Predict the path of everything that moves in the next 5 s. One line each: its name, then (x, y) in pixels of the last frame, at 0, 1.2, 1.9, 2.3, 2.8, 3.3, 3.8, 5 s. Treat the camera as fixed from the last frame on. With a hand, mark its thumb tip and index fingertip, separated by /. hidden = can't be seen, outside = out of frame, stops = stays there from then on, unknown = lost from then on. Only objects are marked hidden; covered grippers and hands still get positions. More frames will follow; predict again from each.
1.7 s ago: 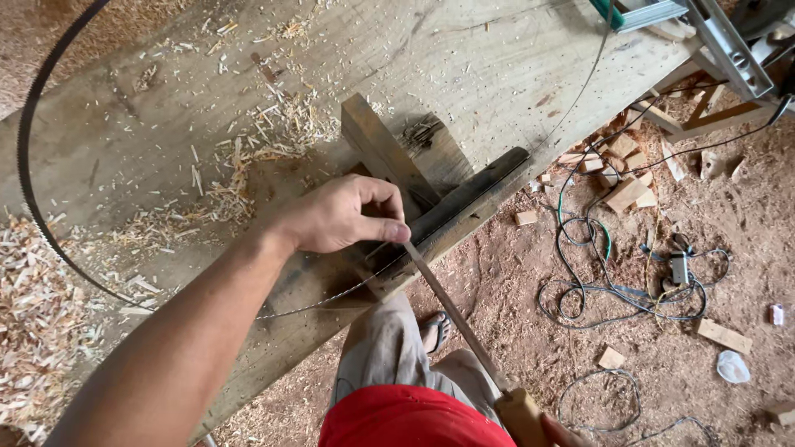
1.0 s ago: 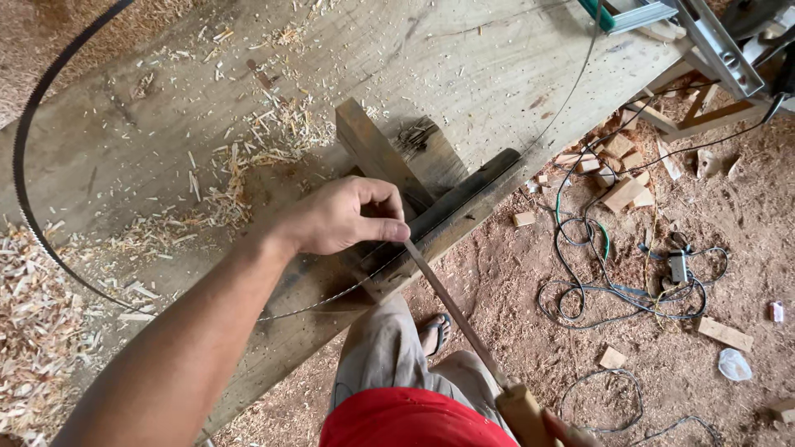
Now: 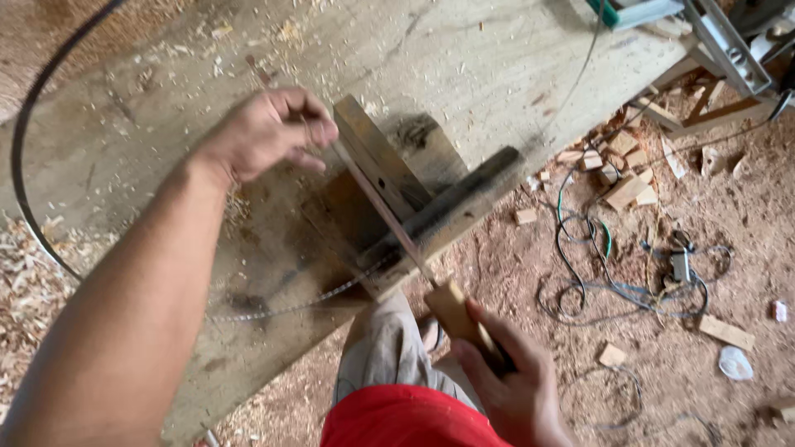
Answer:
metal file with wooden handle: (404, 240) (451, 303) (447, 284) (479, 312) (418, 224) (439, 265) (487, 331) (450, 255)
left hand: (330, 124)/(332, 131) (381, 194)/(376, 197) (374, 175)/(370, 182) (398, 199)/(395, 197) (336, 103)/(339, 107) (372, 157)/(370, 161) (412, 224)/(404, 219) (376, 136)/(374, 138)
right hand: (464, 353)/(477, 313) (494, 375)/(510, 337) (500, 388)/(515, 351) (528, 412)/(543, 370) (479, 342)/(492, 300) (499, 383)/(513, 348) (537, 406)/(554, 370) (507, 371)/(521, 329)

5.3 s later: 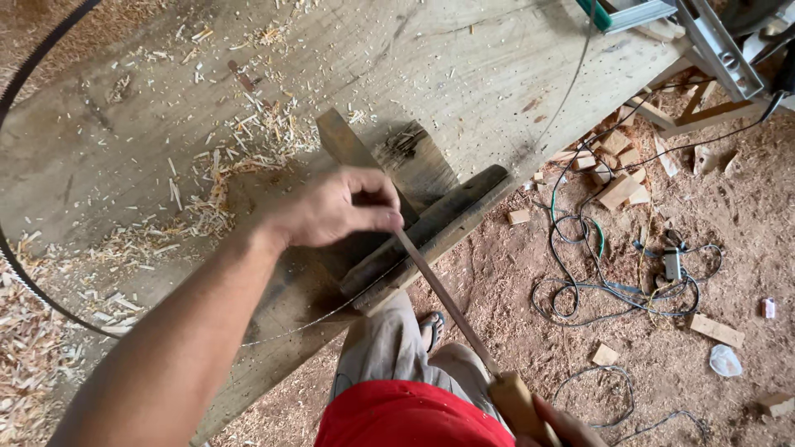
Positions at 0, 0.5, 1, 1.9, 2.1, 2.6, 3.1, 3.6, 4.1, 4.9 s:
metal file with wooden handle: (467, 332) (490, 335) (424, 244) (493, 331) (474, 320) (492, 331) (438, 237) (436, 249) (487, 330) (456, 271)
left hand: (397, 228)/(395, 223) (410, 221)/(404, 223) (343, 130)/(345, 135) (414, 218)/(411, 217) (400, 210)/(398, 208) (413, 219)/(407, 218) (350, 108)/(351, 112) (362, 131)/(359, 141) (415, 218)/(409, 218) (387, 161)/(385, 170)
right hand: (512, 418)/(530, 379) (535, 418)/(553, 374) (485, 363)/(500, 322) (536, 418)/(553, 378) (514, 392)/(530, 353) (536, 408)/(551, 368) (502, 360)/(516, 318) (488, 352)/(506, 313) (527, 389)/(541, 353) (510, 364)/(529, 327)

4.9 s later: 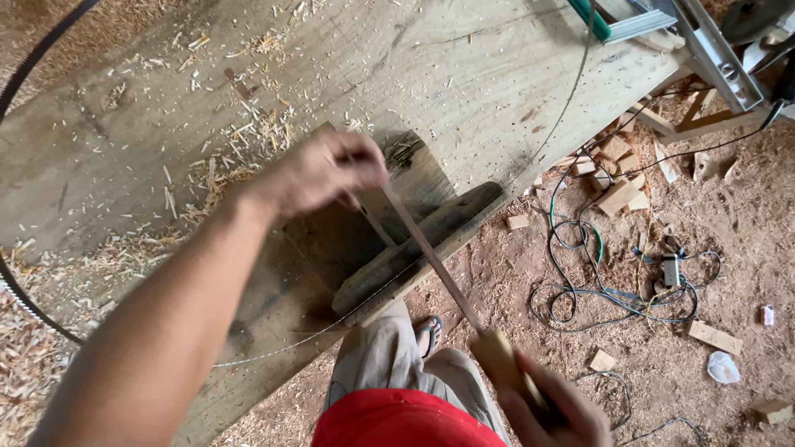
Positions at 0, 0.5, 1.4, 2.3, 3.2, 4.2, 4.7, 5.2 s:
metal file with wooden handle: (452, 288) (491, 349) (455, 281) (444, 244) (502, 337) (481, 306) (498, 313) (452, 240)
left hand: (383, 178)/(381, 186) (420, 238)/(414, 235) (386, 168)/(382, 175) (369, 128)/(368, 134) (427, 218)/(419, 218) (411, 196)/(406, 198) (424, 201)/(417, 204) (379, 121)/(381, 126)
right hand: (505, 381)/(525, 344) (549, 433)/(565, 398) (512, 389)/(527, 352) (503, 367)/(514, 328) (549, 423)/(569, 390) (525, 376)/(541, 334) (549, 404)/(560, 369) (511, 362)/(525, 323)

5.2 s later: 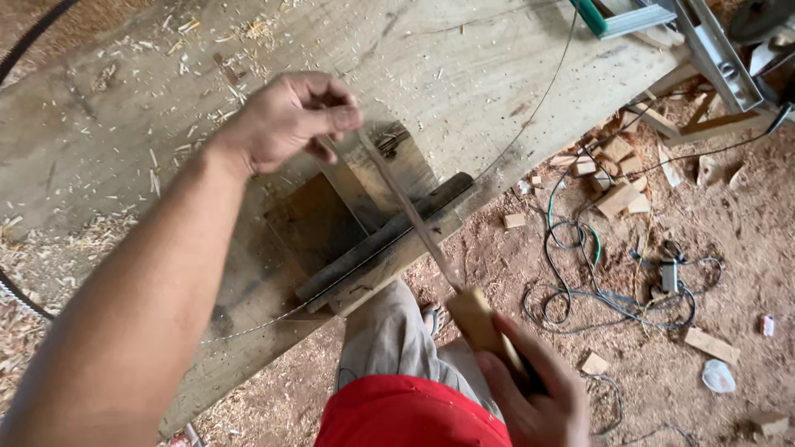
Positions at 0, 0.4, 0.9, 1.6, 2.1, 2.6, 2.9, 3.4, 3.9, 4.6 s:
metal file with wooden handle: (430, 243) (462, 302) (488, 330) (492, 323) (442, 238) (420, 223) (485, 288) (425, 206) (446, 252) (444, 241)
left hand: (356, 123)/(360, 128) (391, 186)/(389, 187) (412, 216)/(408, 214) (417, 204)/(411, 206) (360, 112)/(360, 122) (350, 107)/(347, 114) (412, 164)/(409, 169) (353, 85)/(350, 96) (380, 138)/(376, 146) (377, 128)/(373, 136)
right hand: (488, 367)/(504, 329) (511, 391)/(527, 354) (547, 424)/(562, 387) (544, 417)/(555, 383) (506, 359)/(520, 318) (480, 334)/(493, 296) (545, 402)/(560, 366) (485, 321)/(497, 283) (499, 363)/(516, 330) (503, 353)/(518, 319)

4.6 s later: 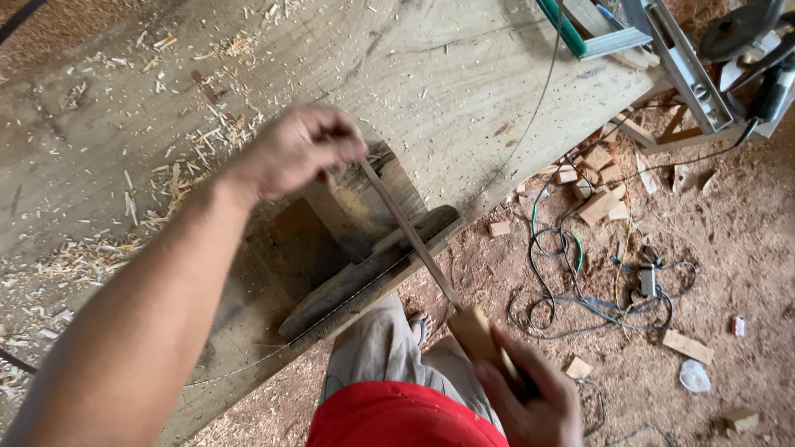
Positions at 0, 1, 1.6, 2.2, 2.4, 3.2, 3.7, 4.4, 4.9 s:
metal file with wooden handle: (431, 264) (463, 272) (438, 241) (418, 223) (471, 279) (493, 308) (423, 217) (426, 221) (488, 310)
left hand: (363, 153)/(360, 160) (379, 144)/(378, 150) (367, 122)/(363, 125) (348, 108)/(347, 116) (390, 155)/(386, 161) (417, 190)/(409, 194) (346, 97)/(346, 106) (357, 105)/(355, 112) (420, 200)/(417, 204)
right hand: (488, 375)/(503, 340) (527, 394)/(540, 353) (497, 368)/(509, 330) (482, 344)/(493, 307) (532, 390)/(543, 351) (542, 400)/(558, 364) (491, 343)/(501, 306) (493, 333)/(502, 300) (535, 386)/(546, 349)

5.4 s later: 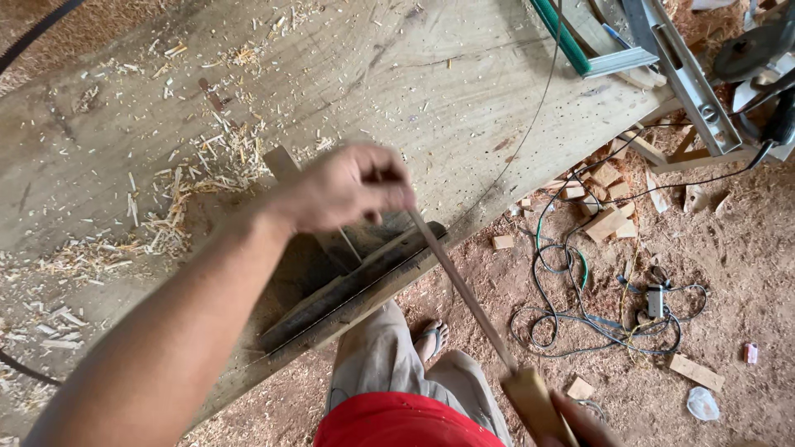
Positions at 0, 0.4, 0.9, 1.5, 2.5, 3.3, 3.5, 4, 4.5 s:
metal file with wooden handle: (484, 323) (433, 262) (483, 338) (493, 328) (456, 284) (451, 264) (444, 237) (452, 265) (505, 335)
left hand: (408, 202)/(405, 207) (365, 135)/(366, 142) (414, 227)/(409, 228) (420, 208)/(412, 212) (388, 170)/(384, 176) (379, 153)/(373, 157) (365, 109)/(361, 114) (382, 155)/(378, 161) (440, 222)/(430, 219)
right hand: (533, 408)/(545, 367) (484, 361)/(499, 322) (529, 424)/(543, 389) (543, 414)/(558, 377) (512, 391)/(526, 355) (509, 367)/(522, 332) (507, 349)/(518, 310) (510, 365)/(522, 328) (549, 404)/(562, 366)

